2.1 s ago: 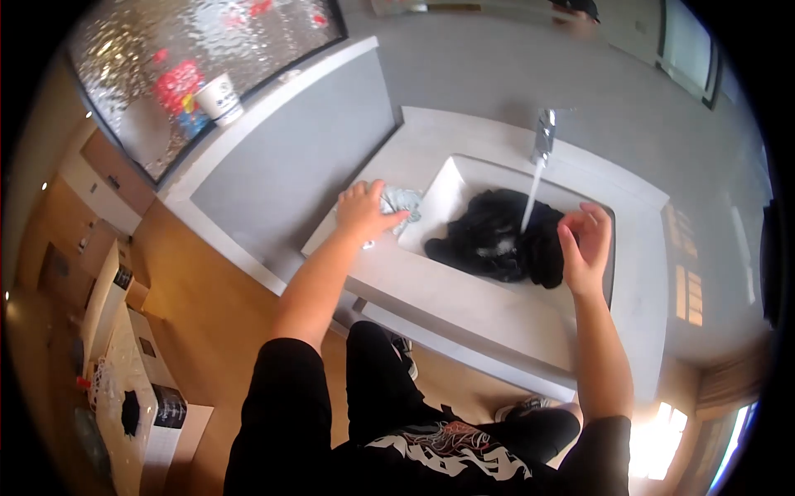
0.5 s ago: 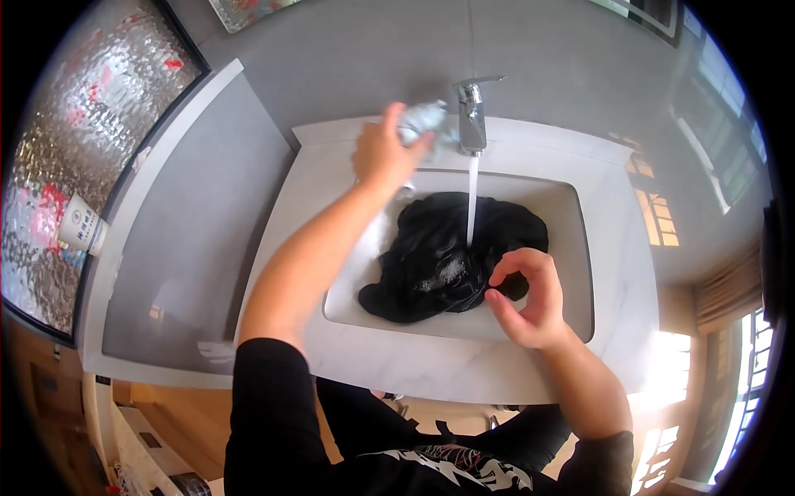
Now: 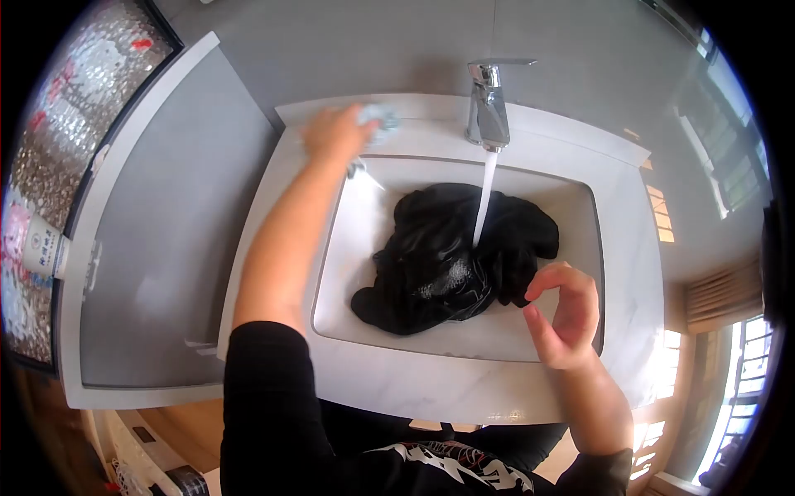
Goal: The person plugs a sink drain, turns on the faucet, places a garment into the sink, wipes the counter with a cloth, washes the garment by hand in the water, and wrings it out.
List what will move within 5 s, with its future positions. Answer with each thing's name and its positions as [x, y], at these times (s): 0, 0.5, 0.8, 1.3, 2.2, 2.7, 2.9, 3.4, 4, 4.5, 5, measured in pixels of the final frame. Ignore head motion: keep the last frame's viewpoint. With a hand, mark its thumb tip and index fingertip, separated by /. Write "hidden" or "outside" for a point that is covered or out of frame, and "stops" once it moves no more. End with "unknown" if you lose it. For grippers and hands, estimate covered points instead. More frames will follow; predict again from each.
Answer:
light blue cloth: [375, 123] [330, 133] [356, 162] [275, 117] [226, 153] [271, 139] [282, 110] [311, 127] [297, 146] stops
left hand: [373, 127]/[356, 113] [331, 138]/[309, 118] [347, 163]/[328, 147] [282, 127]/[271, 114] [265, 132]/[255, 120] [273, 144]/[259, 130] [285, 114]/[255, 104] [340, 155]/[302, 124] [366, 228]/[336, 207] [406, 276]/[401, 227] [402, 296]/[406, 238]
right hand: [527, 307]/[545, 279] [525, 308]/[545, 278] [527, 308]/[548, 278] [523, 306]/[542, 279] [525, 299]/[540, 279] [527, 301]/[544, 282] [522, 299]/[538, 279] [522, 288]/[535, 267] [514, 277]/[526, 257] [490, 310]/[499, 285] [486, 322]/[490, 292]

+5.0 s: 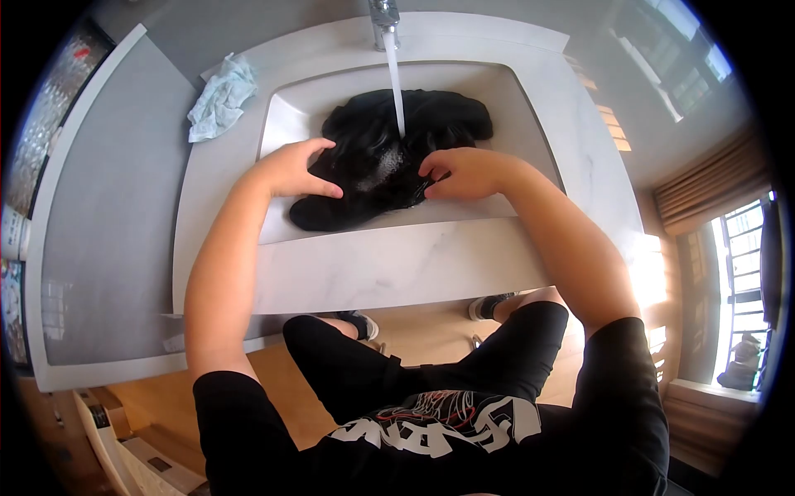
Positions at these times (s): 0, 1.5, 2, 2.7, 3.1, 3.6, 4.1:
black garment: [388, 155] [386, 153] [395, 157] [398, 153] [395, 154] [397, 149] [399, 140]
left hand: [336, 194]/[331, 144] [342, 185]/[336, 141] [377, 196]/[384, 113] [395, 135]/[391, 102] [362, 196]/[366, 141] [373, 167]/[386, 140] [384, 148]/[382, 118]
right hand: [428, 195]/[427, 173] [435, 174]/[435, 135] [436, 176]/[415, 97] [433, 120]/[418, 101] [444, 169]/[418, 119] [427, 156]/[402, 115] [425, 137]/[414, 107]

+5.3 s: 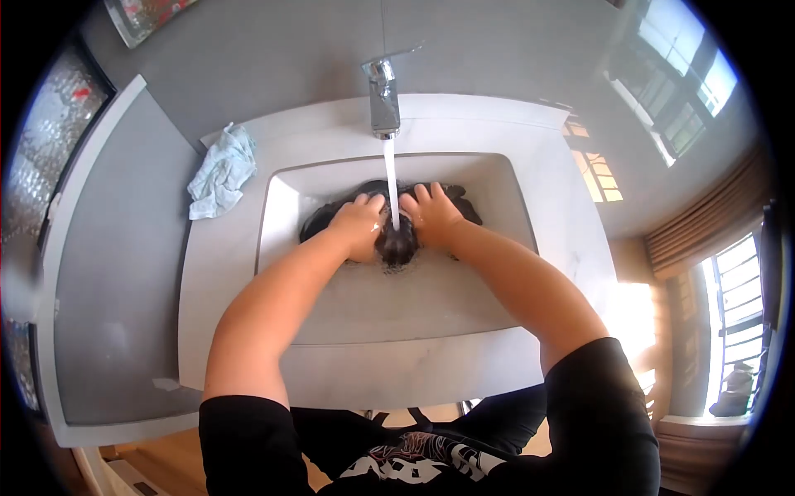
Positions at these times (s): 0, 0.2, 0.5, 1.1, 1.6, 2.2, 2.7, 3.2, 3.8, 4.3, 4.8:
black garment: [394, 226] [394, 243] [395, 236] [394, 223] [393, 220] [381, 226] [384, 233] [388, 232] [393, 227] [384, 234] [392, 233]
left hand: [372, 250]/[379, 221] [378, 272]/[383, 218] [369, 257]/[378, 203] [372, 213]/[364, 200] [359, 242]/[357, 217] [320, 203]/[314, 190] [317, 202]/[311, 193] [318, 200]/[313, 191] [318, 205]/[314, 194] [324, 211]/[308, 187] [384, 271]/[351, 212]
right hand: [419, 224]/[409, 211] [433, 274]/[405, 237] [419, 275]/[405, 209] [417, 223]/[414, 204] [429, 243]/[460, 191] [440, 194]/[448, 161] [450, 193]/[448, 156] [447, 207]/[443, 179] [439, 87]/[414, 42] [426, 209]/[452, 161] [429, 238]/[430, 211]

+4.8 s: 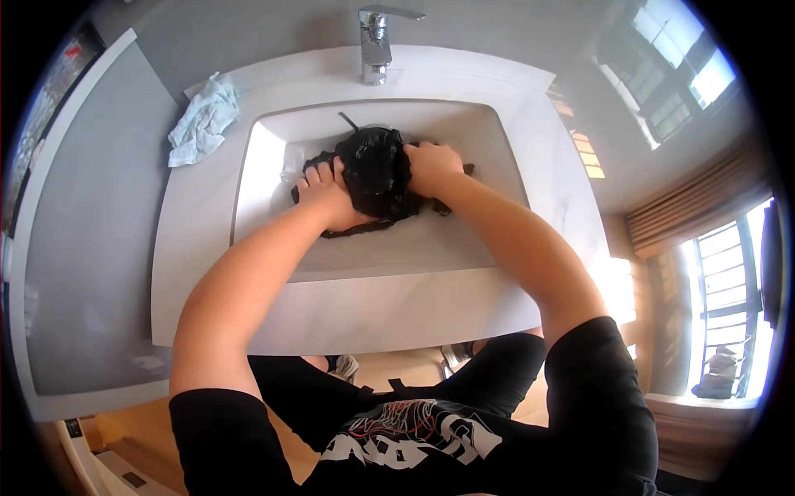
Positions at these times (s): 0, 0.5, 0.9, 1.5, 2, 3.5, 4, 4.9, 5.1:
left hand: [367, 215]/[334, 157] [347, 209]/[344, 168] [357, 237]/[366, 156] [366, 173]/[367, 147] [365, 242]/[362, 184] [376, 220]/[344, 139] [363, 205]/[366, 155] [356, 224]/[375, 161] [361, 216]/[375, 167]
right hand: [414, 183]/[414, 157] [440, 183]/[437, 159] [412, 212]/[374, 143] [392, 176]/[381, 139] [421, 223]/[415, 155] [407, 214]/[419, 152] [400, 197]/[392, 149] [405, 212]/[385, 150] [415, 200]/[385, 161]

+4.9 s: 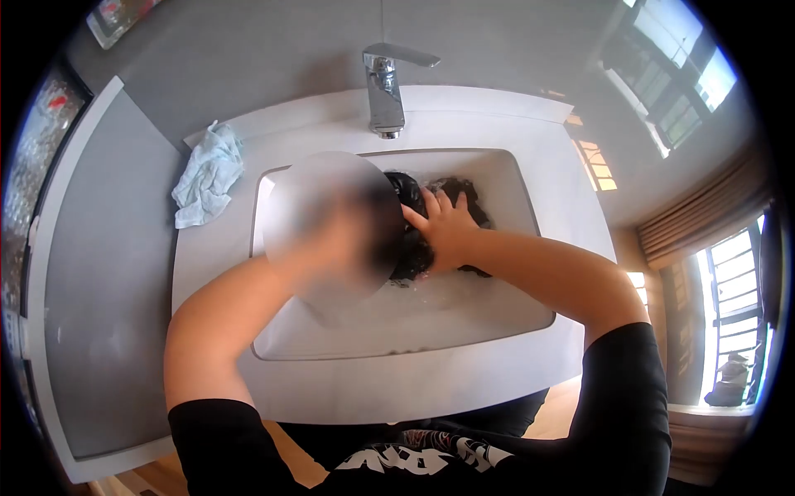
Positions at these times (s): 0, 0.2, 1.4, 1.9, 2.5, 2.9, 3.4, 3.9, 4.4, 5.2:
black garment: [404, 228] [398, 233] [401, 227] [406, 223] [439, 251] [393, 256] [394, 228] [385, 271] [382, 270] [389, 224]
left hand: [374, 289]/[390, 218] [379, 276]/[390, 221] [356, 199]/[349, 183] outside [302, 250]/[291, 216] [353, 300]/[365, 217] [365, 251]/[371, 212] [371, 259]/[340, 190] [358, 327]/[350, 251] [379, 247]/[367, 195]
right hand: [423, 270]/[400, 205] [432, 255]/[401, 213] [469, 189]/[449, 173] [384, 250]/[461, 130] [533, 153]/[524, 125] [449, 266]/[456, 207] [425, 230]/[421, 199] [415, 222]/[402, 212] [414, 302]/[393, 214] [413, 235]/[401, 193]

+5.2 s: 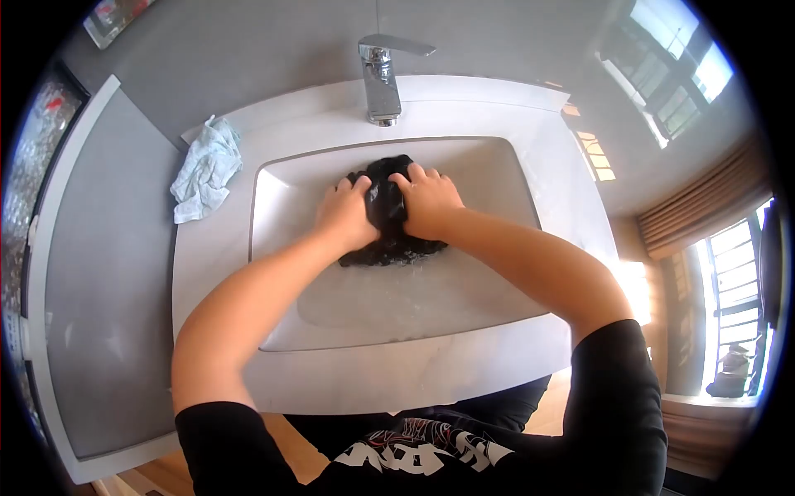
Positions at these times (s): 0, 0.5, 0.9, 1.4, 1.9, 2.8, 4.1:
black garment: [388, 213] [397, 240] [399, 229] [398, 219] [394, 243] [406, 224] outside
left hand: [378, 236]/[365, 185] [373, 305]/[374, 254] [386, 249]/[387, 224] [389, 230]/[382, 210] [322, 247]/[317, 207] [308, 266]/[307, 245] outside
right hand: [411, 223]/[398, 182] [429, 280]/[399, 191] [422, 246]/[404, 196] [420, 239]/[415, 193] [473, 248]/[474, 203] [507, 229]/[513, 234] unknown

